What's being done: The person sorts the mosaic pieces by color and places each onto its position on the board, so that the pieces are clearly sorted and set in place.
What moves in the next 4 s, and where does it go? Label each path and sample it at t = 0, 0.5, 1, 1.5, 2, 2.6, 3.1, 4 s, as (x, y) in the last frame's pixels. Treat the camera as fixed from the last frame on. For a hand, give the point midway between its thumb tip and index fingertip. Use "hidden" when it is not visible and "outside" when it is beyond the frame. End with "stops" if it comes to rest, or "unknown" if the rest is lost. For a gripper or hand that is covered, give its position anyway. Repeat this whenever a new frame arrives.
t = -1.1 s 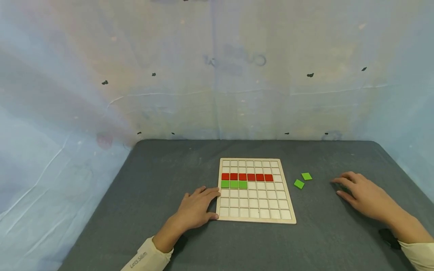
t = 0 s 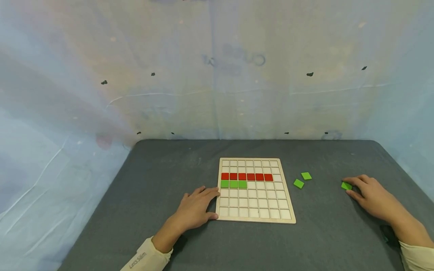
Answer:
green square mosaic tile: (347, 186) (346, 186) (345, 186) (339, 185) (327, 184) (310, 183) (299, 183) hidden
right hand: (343, 188) (342, 189) (341, 188) (337, 187) (324, 186) (306, 185) (294, 185) unknown

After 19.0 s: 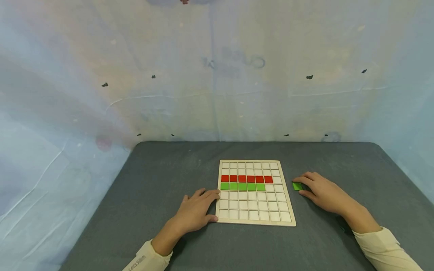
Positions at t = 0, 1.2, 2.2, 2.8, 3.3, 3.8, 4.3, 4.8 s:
green square mosaic tile: (298, 186) (299, 187) (294, 186) (281, 185) (274, 186) (270, 186) (270, 186) hidden
right hand: (294, 189) (295, 190) (290, 188) (278, 187) (272, 189) (267, 189) (267, 190) unknown

